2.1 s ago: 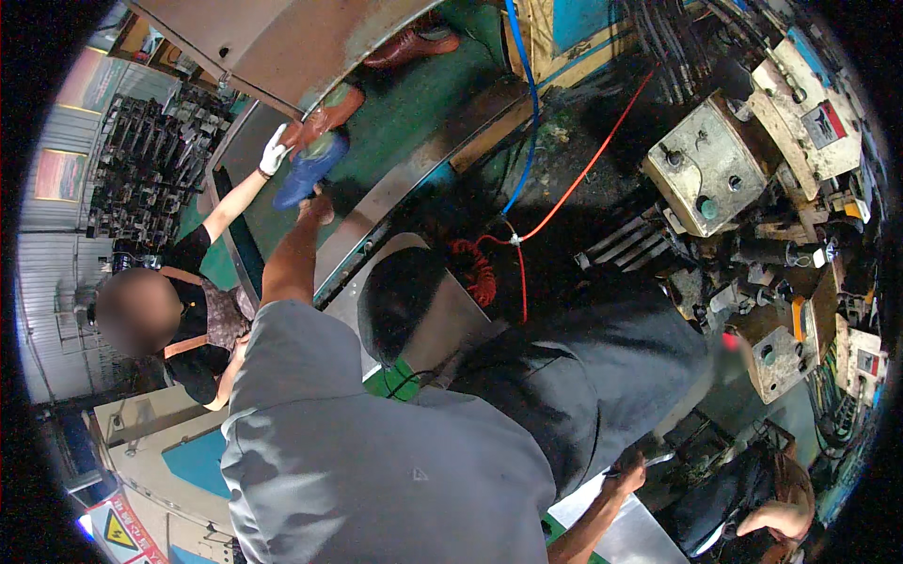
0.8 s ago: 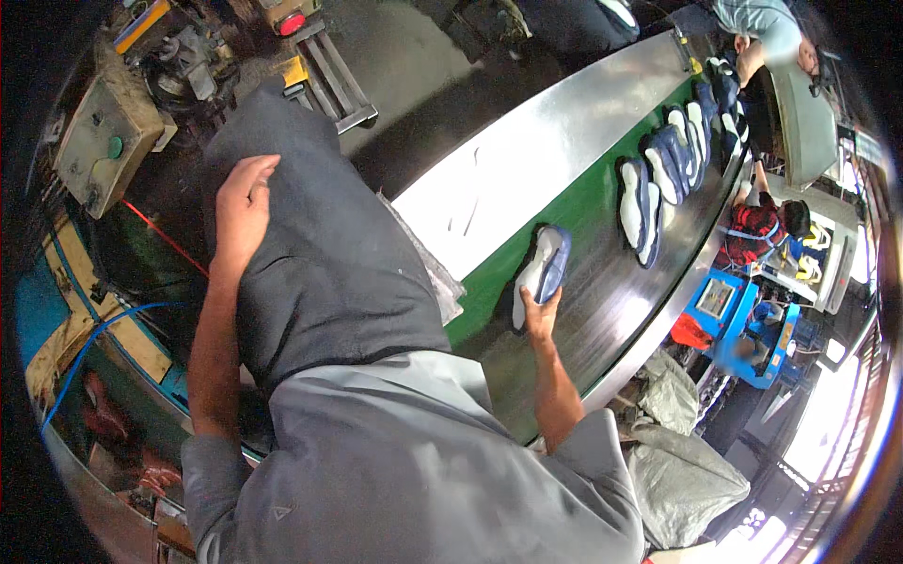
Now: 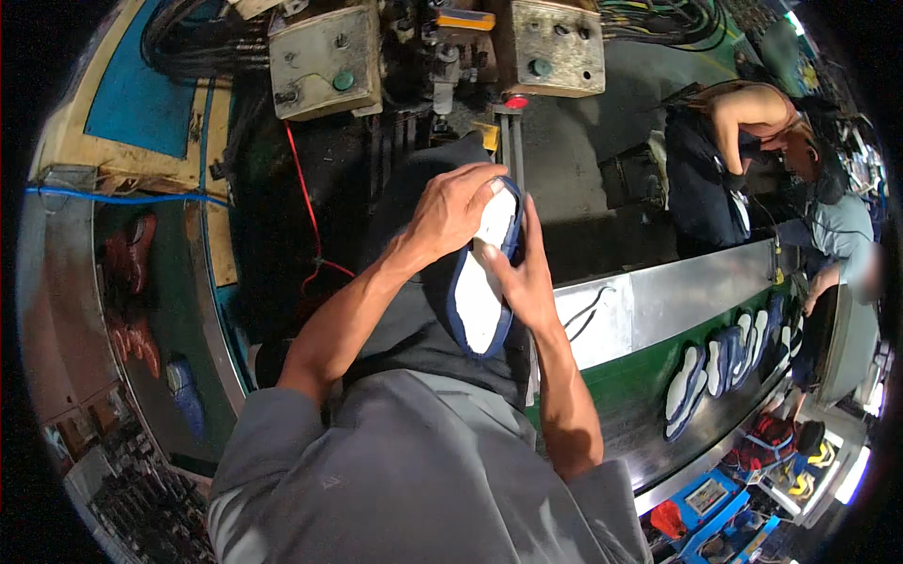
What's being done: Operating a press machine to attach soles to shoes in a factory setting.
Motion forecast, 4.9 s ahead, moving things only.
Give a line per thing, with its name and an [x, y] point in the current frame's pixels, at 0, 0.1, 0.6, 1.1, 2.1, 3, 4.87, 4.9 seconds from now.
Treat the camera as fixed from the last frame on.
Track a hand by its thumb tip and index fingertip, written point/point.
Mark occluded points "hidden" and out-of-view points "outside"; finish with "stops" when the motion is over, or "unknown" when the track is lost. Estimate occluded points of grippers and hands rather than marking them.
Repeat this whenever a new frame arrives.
navy shoe with white bottom: [484, 271] [475, 274] [484, 272] [501, 186] outside [476, 26] outside outside
left hand: [490, 189]/[500, 170] [477, 192]/[488, 174] [487, 207]/[484, 179] [450, 152]/[454, 133] [429, 167]/[429, 153] [411, 167]/[416, 153] [417, 155]/[408, 142] [417, 155]/[409, 141]
right hand: [482, 249]/[525, 201] [465, 235]/[508, 185] [490, 237]/[518, 199] [503, 288]/[483, 230] [442, 20]/outside [426, 81]/[432, 76] outside outside

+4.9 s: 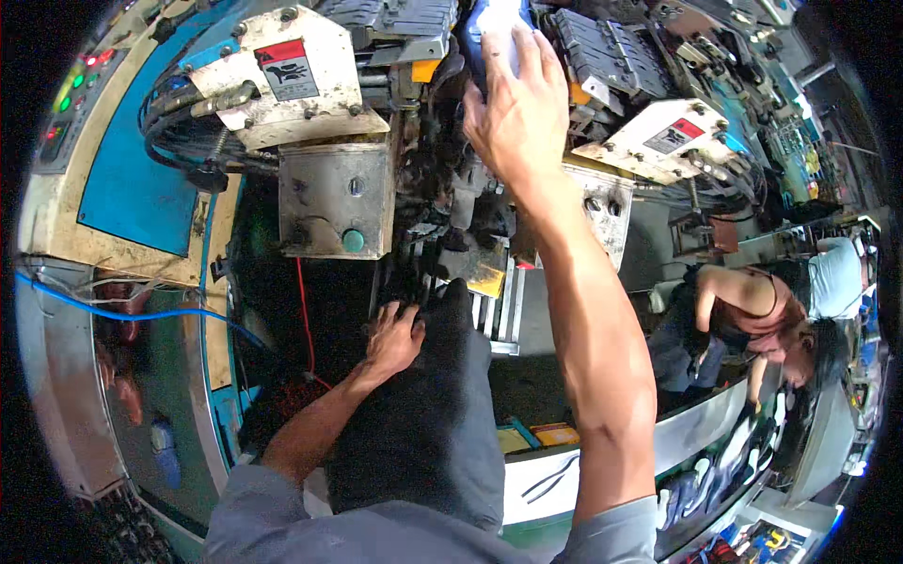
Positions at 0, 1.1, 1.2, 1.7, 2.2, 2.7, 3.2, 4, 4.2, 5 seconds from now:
navy shoe with white bottom: [498, 39] [703, 341] [703, 341] [703, 341] [703, 341] [703, 341] [703, 341] [703, 341] [703, 341] [495, 223]
navy shoe with white bottom: [632, 527] [632, 527] [629, 538] [609, 548] [541, 512] [453, 460] [461, 488] [463, 444] [465, 435] [582, 399]
left hand: [421, 326]/[415, 307] [412, 309]/[425, 298] [400, 307]/[412, 293] [481, 371]/[502, 352] [563, 451]/[586, 430] [437, 427]/[437, 376] [460, 531]/[474, 471] [465, 383]/[465, 349] [457, 363]/[463, 346] [494, 127]/[498, 126]
right hand: [476, 86]/[492, 31] [565, 561]/outside [590, 543]/[620, 540] [582, 522]/[595, 534] [510, 501]/[560, 470] [441, 479]/[476, 427] [456, 450]/[516, 422] [456, 488]/[456, 455] [462, 477]/[446, 456] [543, 437]/[564, 401]

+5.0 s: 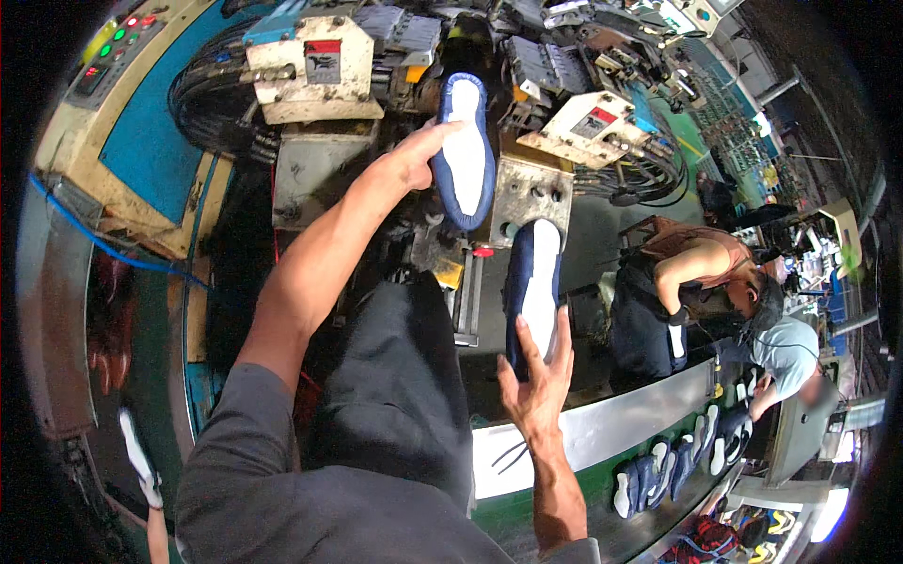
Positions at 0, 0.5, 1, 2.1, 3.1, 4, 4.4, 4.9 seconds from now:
navy shoe with white bottom: [463, 149] [333, 191] [279, 297] [122, 432] stops
navy shoe with white bottom: [533, 293] [481, 129] [490, 133] [449, 273] [478, 140] [459, 136] [457, 92] [463, 60]
left hand: [461, 117]/[464, 121] [355, 208]/[408, 203] [298, 323]/[336, 282] [193, 314]/[180, 277] [402, 235]/[403, 225] [394, 301]/[400, 292] stops
right hand: [506, 365]/[521, 320] [453, 192]/[454, 141] [462, 188]/[478, 147] [503, 352]/[482, 275] [453, 193]/[465, 145] [438, 199]/[442, 143] [438, 137]/[445, 89] [445, 89]/[452, 52]

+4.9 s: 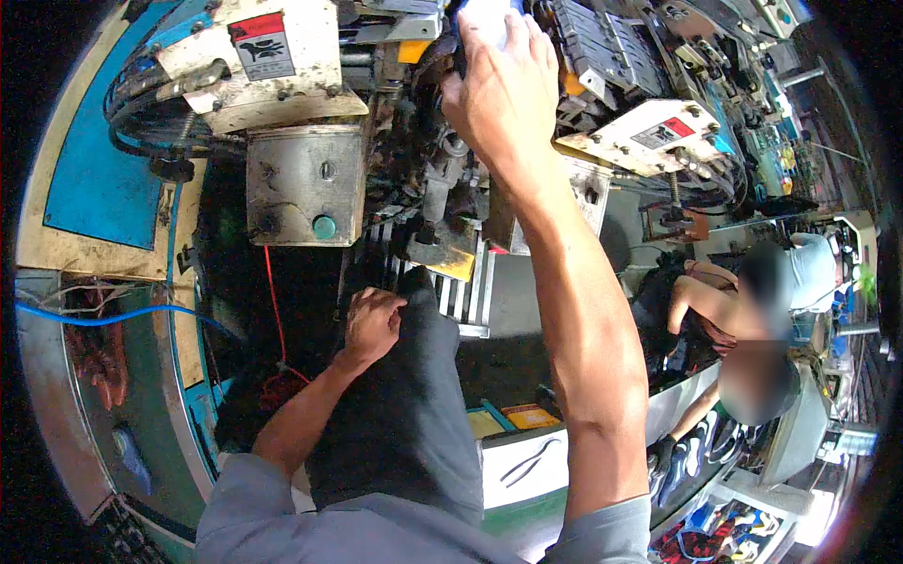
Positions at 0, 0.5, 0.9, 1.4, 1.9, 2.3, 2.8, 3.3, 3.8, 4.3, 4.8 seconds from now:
navy shoe with white bottom: [487, 28] [502, 43] stops
navy shoe with white bottom: [660, 465] [660, 465] [660, 465] [600, 490] [587, 507] [541, 488] [464, 419] [432, 442] [409, 411] [366, 390] [381, 392]
left hand: [393, 313]/[401, 303] [388, 311]/[397, 304] [376, 293]/[387, 287] [350, 268]/[359, 263] [411, 325]/[417, 318] [546, 451]/[555, 425] [461, 435]/[480, 412] [427, 495]/[443, 461] [400, 450]/[394, 370] [332, 314]/[332, 295] [343, 318]/[343, 307]
right hand: [458, 69]/[469, 14] [458, 254]/[473, 210] [516, 540]/[518, 538] [578, 512]/[607, 508] [577, 509]/[605, 510] [536, 494]/[552, 486] [449, 463]/[503, 409] [426, 436]/[478, 406] [417, 448]/[458, 376] [394, 448]/[358, 427] [397, 449]/[369, 425]

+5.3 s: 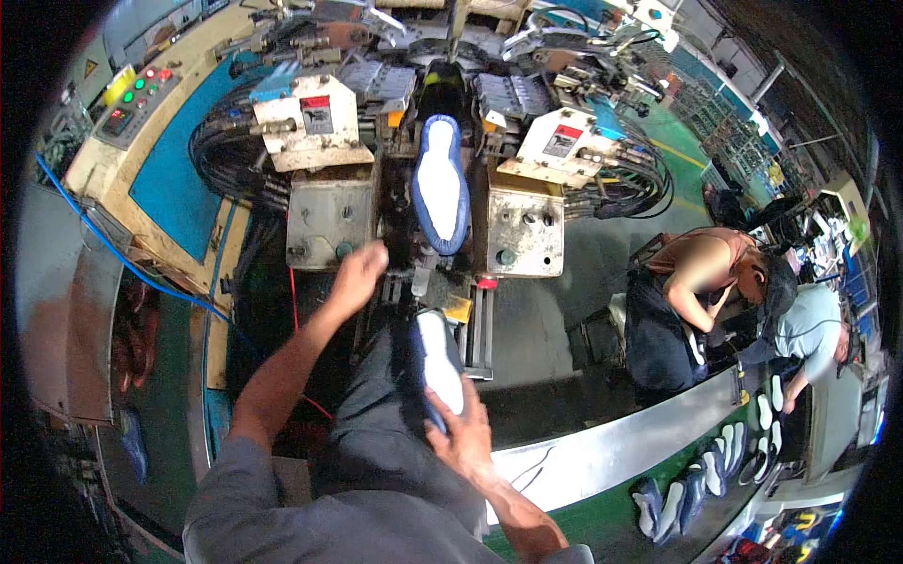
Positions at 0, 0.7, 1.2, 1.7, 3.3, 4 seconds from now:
navy shoe with white bottom: [440, 183] [356, 279] [344, 360] [376, 361] [384, 390] [154, 460]
navy shoe with white bottom: [437, 367] [464, 164] [451, 174] [444, 148] [454, 114] [454, 114]
left hand: [382, 256]/[381, 250] [325, 277]/[362, 258] [316, 341]/[356, 348] [355, 352]/[375, 344] [387, 425]/[367, 361] [163, 467]/[169, 461]
right hand: [429, 428]/[430, 392] [444, 216]/[443, 169] [433, 233]/[424, 185] [424, 194]/[420, 154] [404, 329]/[414, 306] [414, 358]/[424, 333]

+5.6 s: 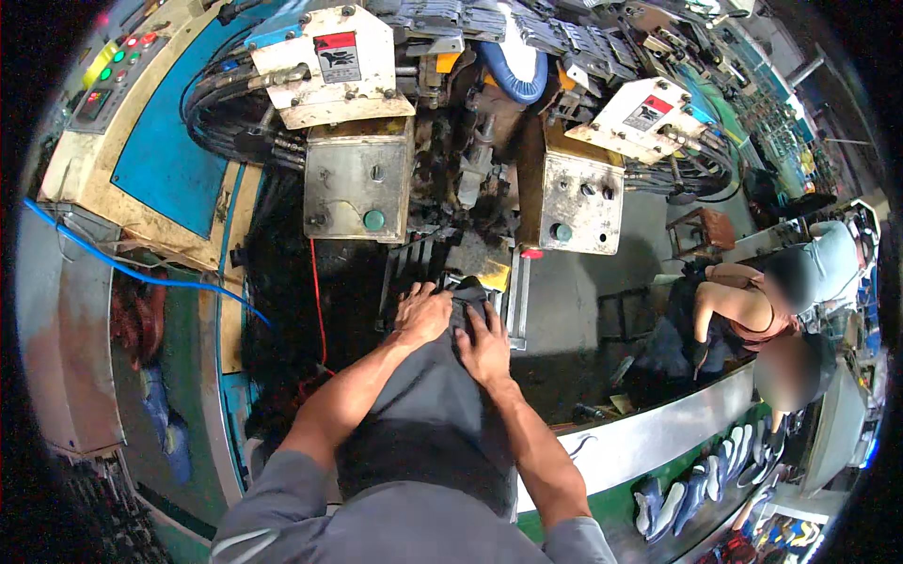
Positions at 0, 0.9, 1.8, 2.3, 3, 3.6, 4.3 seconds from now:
navy shoe with white bottom: [515, 59] [515, 59] [499, 146] [467, 340] [447, 391] [448, 394] [445, 399]
metal lasting pliers: [580, 447] [576, 467] [573, 400] [534, 420] [500, 396] [473, 370] [451, 370]
left hand: [447, 305]/[446, 296] [475, 242]/[462, 216] [498, 125]/[508, 124] [472, 365]/[466, 297] [448, 414]/[431, 360] [448, 397]/[437, 356] [446, 420]/[429, 360]
right hand: [461, 333]/[472, 308] [569, 473]/[568, 475] [518, 384]/[525, 379] [528, 419]/[540, 409] [510, 373]/[524, 363] [508, 358]/[516, 343] [498, 363]/[504, 347]

